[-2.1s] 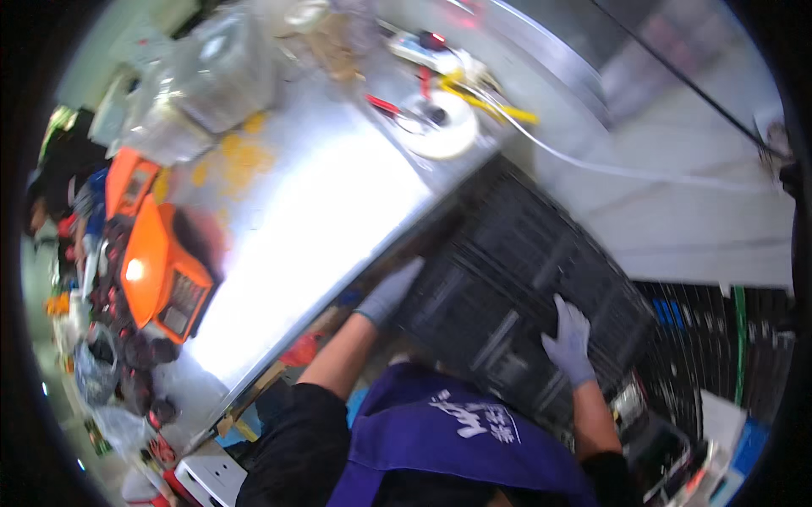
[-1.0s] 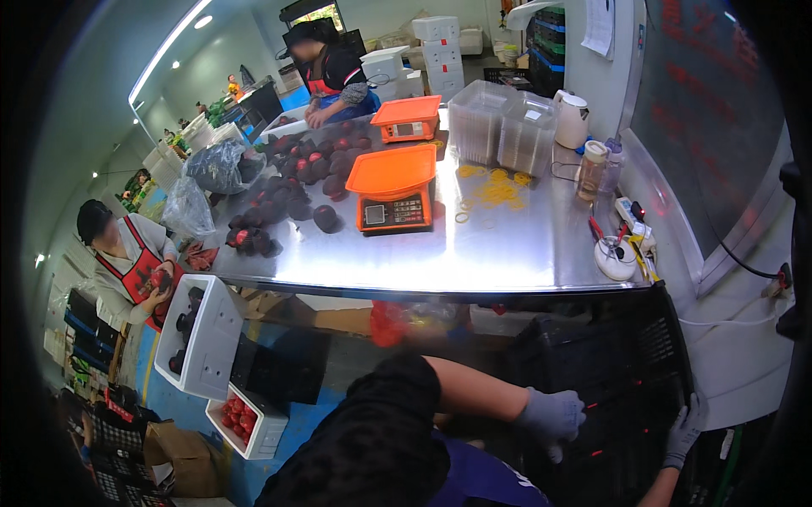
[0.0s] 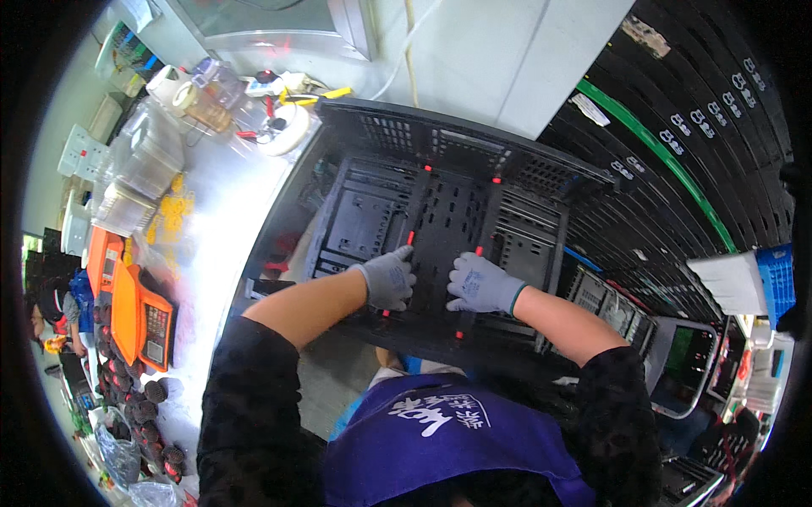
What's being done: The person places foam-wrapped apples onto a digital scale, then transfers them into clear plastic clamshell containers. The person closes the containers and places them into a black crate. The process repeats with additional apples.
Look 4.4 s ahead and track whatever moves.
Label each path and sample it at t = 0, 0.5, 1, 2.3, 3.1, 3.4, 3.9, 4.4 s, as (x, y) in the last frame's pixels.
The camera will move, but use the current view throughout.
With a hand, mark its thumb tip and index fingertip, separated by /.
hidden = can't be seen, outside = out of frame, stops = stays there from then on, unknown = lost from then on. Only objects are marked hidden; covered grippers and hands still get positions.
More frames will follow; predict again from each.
black folding crate: (441, 241) (458, 239) (426, 267) (292, 219) stops
foam-wrapped apple: (156, 390) (156, 390) (156, 390) (156, 390) (164, 384) (168, 388) (175, 390) (181, 393)
left hand: (401, 307)/(399, 290) (344, 231)/(331, 235) (267, 266)/(266, 250) (226, 447)/(223, 446) (185, 460)/(183, 459) (160, 452)/(157, 453) (154, 417)/(150, 421) (163, 423)/(157, 423)
right hand: (454, 307)/(466, 291) (581, 251)/(583, 250) (547, 225)/(541, 207) (185, 365)/(166, 351) (172, 387)/(152, 379) (175, 391)/(158, 382) (183, 395)/(163, 384) (188, 400)/(170, 389)

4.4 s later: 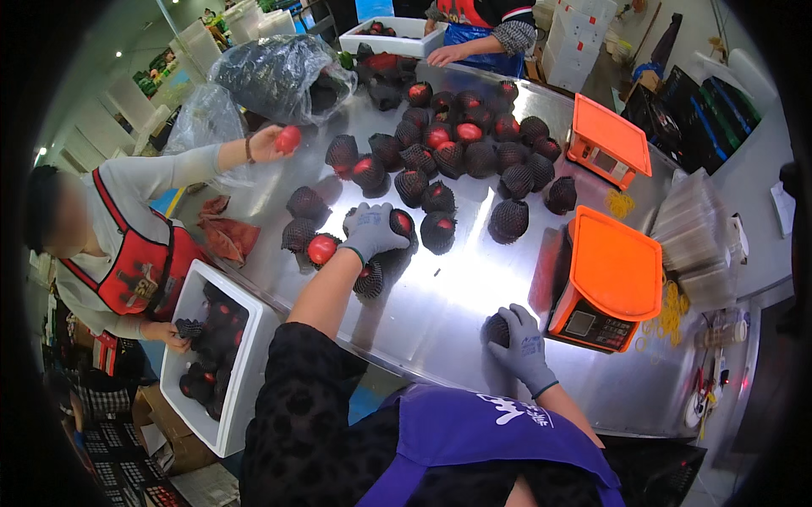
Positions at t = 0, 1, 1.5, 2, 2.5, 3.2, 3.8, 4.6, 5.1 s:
foam-wrapped apple: (499, 330) (650, 287) (648, 288) (648, 288) (648, 288) (648, 288) (648, 288) (646, 297) (672, 294)
foam-wrapped apple: (397, 226) (624, 278) (625, 286) stops
foam-wrapped apple: (359, 222) (510, 235) (600, 246) stops
foam-wrapped apple: (306, 203) (306, 203) (308, 205) (303, 212) (279, 196) (647, 245) (647, 257) stops
foam-wrapped apple: (298, 234) (298, 234) (291, 229) (300, 234) (283, 223) (618, 241) (629, 247) stops
left hand: (405, 244)/(387, 214) (620, 282)/(625, 230) (317, 223)/(294, 192) (307, 220)/(295, 196) (287, 200)/(277, 183) (634, 249)/(657, 238) (501, 238)/(497, 211) (481, 310)/(476, 284) (488, 311)/(481, 292)
right hand: (494, 345)/(504, 311) (646, 301)/(669, 268) (522, 370)/(528, 349) (519, 368)/(526, 351) (521, 368)/(522, 361) (537, 385)/(534, 371) (565, 384)/(561, 371) (646, 313)/(670, 282) (660, 302)/(677, 274)

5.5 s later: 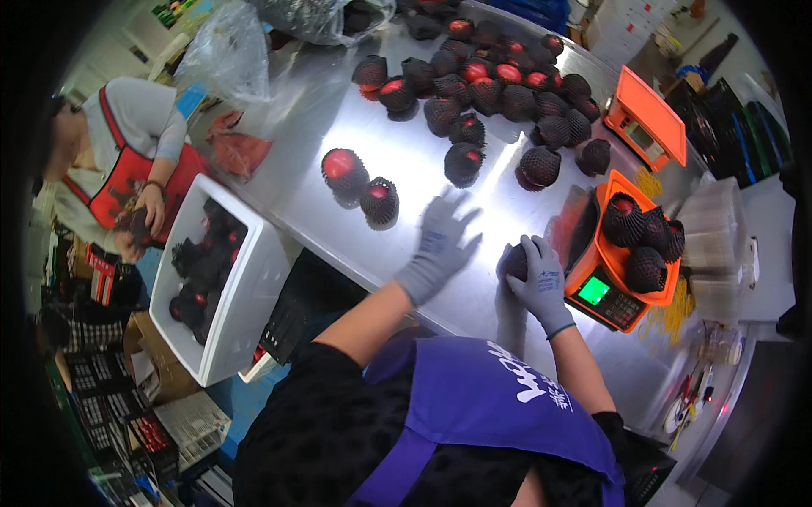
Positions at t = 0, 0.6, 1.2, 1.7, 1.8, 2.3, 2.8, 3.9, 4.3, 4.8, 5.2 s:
foam-wrapped apple: (515, 262) (520, 215) (534, 220) stops
foam-wrapped apple: (622, 219) (622, 219) (622, 219) (622, 219) (622, 219) (622, 219) (622, 219) (631, 200) (618, 203) (617, 206) (614, 210)
foam-wrapped apple: (464, 162) (466, 160) (625, 246) (638, 245) (638, 245) (638, 245) (638, 245) (638, 245) (628, 241) stops
clear plastic clamshell container: hidden hidden hidden hidden hidden (720, 223) (757, 224) (660, 355) stops
left hand: (475, 237)/(474, 211) (479, 172)/(475, 144) (615, 272)/(646, 258) (530, 232)/(529, 209) (518, 265)/(517, 248) (516, 282)/(517, 263) (508, 280)/(511, 259) (600, 233)/(631, 178) (606, 226)/(629, 183) (602, 216)/(629, 189) (607, 225)/(620, 187)
right hand: (514, 274)/(529, 235) (511, 246)/(536, 204) (563, 351)/(581, 331) (678, 345)/(685, 338) (716, 313)/(721, 307) (721, 219)/(719, 217) (768, 248)/(768, 240) (657, 311)/(688, 276) (633, 285)/(666, 251) stops

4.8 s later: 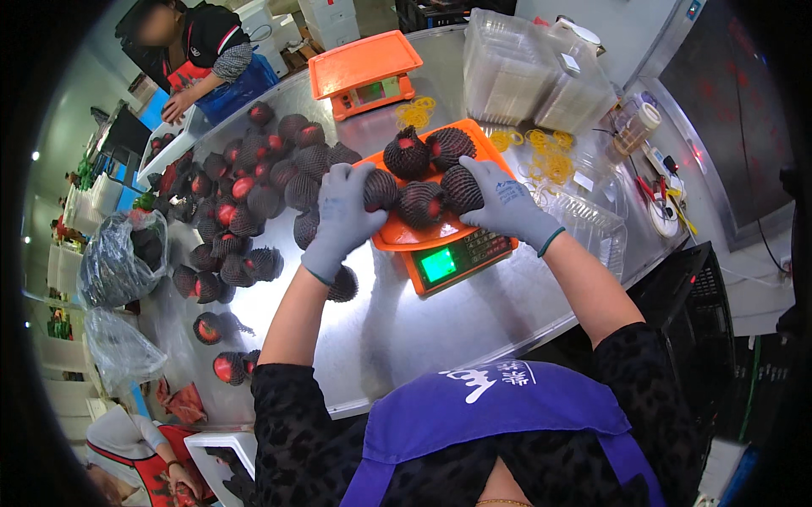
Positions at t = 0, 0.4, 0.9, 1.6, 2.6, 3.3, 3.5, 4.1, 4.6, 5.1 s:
foam-wrapped apple: (462, 189) (464, 189) (466, 188) (522, 202) (601, 264) hidden hidden hidden (611, 272) (611, 272)
foam-wrapped apple: (377, 191) (374, 200) (378, 194) (431, 184) (548, 251) stops
foam-wrapped apple: (450, 148) (450, 148) (450, 148) (450, 148) (450, 148) (440, 153) (458, 150) (600, 235) stops
foam-wrapped apple: (406, 155) (406, 155) (406, 155) (406, 155) (406, 155) (406, 154) (410, 149) (571, 227) stops
foam-wrapped apple: (421, 204) (422, 202) (421, 204) (474, 198) (573, 262) (578, 263) (579, 264) stops
clear plastic clamshell container: (577, 213) (577, 213) (577, 213) (577, 213) (577, 213) (577, 213) (577, 213) (577, 213) (577, 213) (579, 247)
left hand: (376, 212)/(370, 167) (381, 218)/(357, 180) (410, 226)/(406, 184) (464, 222)/(464, 177) (562, 273)/(572, 241) (420, 172)/(408, 130) (419, 167)/(406, 129) (573, 245)/(575, 209) (531, 245)/(517, 225) (498, 226)/(510, 245)
right hand: (466, 216)/(465, 158) (462, 215)/(467, 158) (459, 212)/(472, 156) (511, 226)/(525, 175) (588, 277)/(600, 242) (454, 174)/(439, 128) (465, 171)/(453, 129) (582, 255)/(596, 219) (616, 203)/(625, 184) (623, 238)/(619, 229)

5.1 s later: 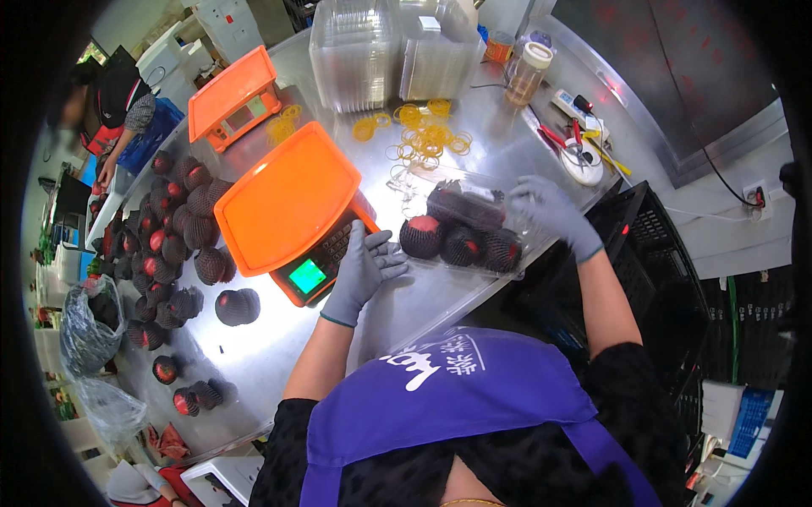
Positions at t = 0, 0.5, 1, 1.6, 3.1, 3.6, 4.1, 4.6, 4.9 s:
foam-wrapped apple: (500, 250) (500, 250) (500, 250) (500, 250) (513, 246) (525, 250) (444, 218) (416, 247) (365, 250)
foam-wrapped apple: (421, 236) (421, 236) (421, 236) (421, 236) (429, 232) (441, 240) (399, 338) (386, 374) (380, 394)
foam-wrapped apple: (480, 212) (480, 212) (480, 212) hidden (492, 210) (502, 206) hidden hidden hidden
foam-wrapped apple: (462, 246) (462, 246) (462, 246) (462, 246) (468, 243) (478, 252) hidden hidden hidden
clear plastic clamshell container: (467, 222) (467, 227) (467, 227) (461, 235) (476, 229) (485, 230) (402, 269) (372, 305) (335, 320)
yellow rubber band: hidden hidden hidden (385, 136) hidden hidden hidden hidden (339, 201)
left hand: (362, 221)/(392, 234) (401, 248)/(401, 240) (404, 257)/(401, 252) (401, 260)/(398, 256) (448, 184)/(434, 154) (397, 176)/(410, 173) (415, 155)/(434, 158) (403, 178)/(421, 177) (370, 152)/(387, 145)
right hand: (521, 202)/(517, 192) (526, 269)/(524, 265) (538, 257)/(546, 251) (384, 148)/(385, 146) (515, 273)/(537, 244) (545, 258)/(541, 245) (508, 208)/(465, 194) (464, 250)/(420, 212) (417, 296)/(372, 249)

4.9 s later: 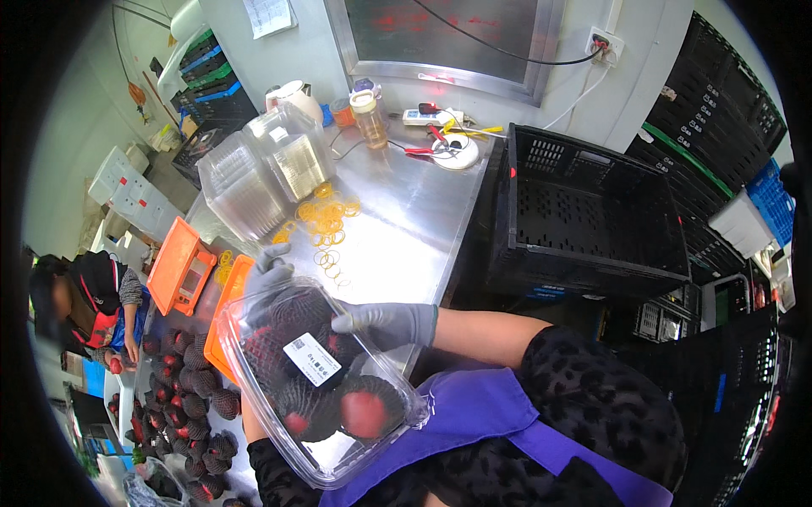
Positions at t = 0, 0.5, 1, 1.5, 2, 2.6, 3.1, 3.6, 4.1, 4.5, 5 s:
foam-wrapped apple: (302, 312) (452, 170) (601, 206) (571, 206) hidden hidden hidden hidden hidden hidden hidden
foam-wrapped apple: (368, 411) (439, 286) (556, 228) (523, 201) hidden hidden hidden hidden hidden hidden hidden
foam-wrapped apple: outside outside outside outside outside outside outside (221, 477) (304, 430) (299, 426) (275, 397)
foam-wrapped apple: (232, 496) (232, 496) (232, 496) (232, 496) (232, 496) (232, 496) (232, 496) (232, 496) (231, 494) (232, 478) (248, 438)
clear plastic clamshell container: (320, 378) (429, 223) (573, 214) (548, 201) hidden hidden hidden hidden hidden hidden hidden
yellow rubber band: (282, 294) (428, 220) (574, 212) (544, 197) hidden hidden hidden hidden hidden hidden hidden
left hand: (282, 250)/(292, 239) (333, 208)/(328, 178) (451, 247)/(446, 234) (517, 240)/(501, 221) (464, 264)/(449, 257) (292, 413)/(281, 412) outside (228, 478)/(216, 464) (235, 479)/(223, 483) (241, 471)/(236, 473) (278, 428)/(248, 416)
right hand: (339, 318)/(305, 309) (473, 201)/(442, 186) (588, 213)/(579, 217) (539, 207)/(526, 218) (552, 201)/(558, 202) (419, 230)/(400, 218) (296, 406)/(278, 403) (285, 424)/(263, 408) (325, 429)/(287, 423) (319, 428)/(282, 411) (290, 400)/(255, 380)

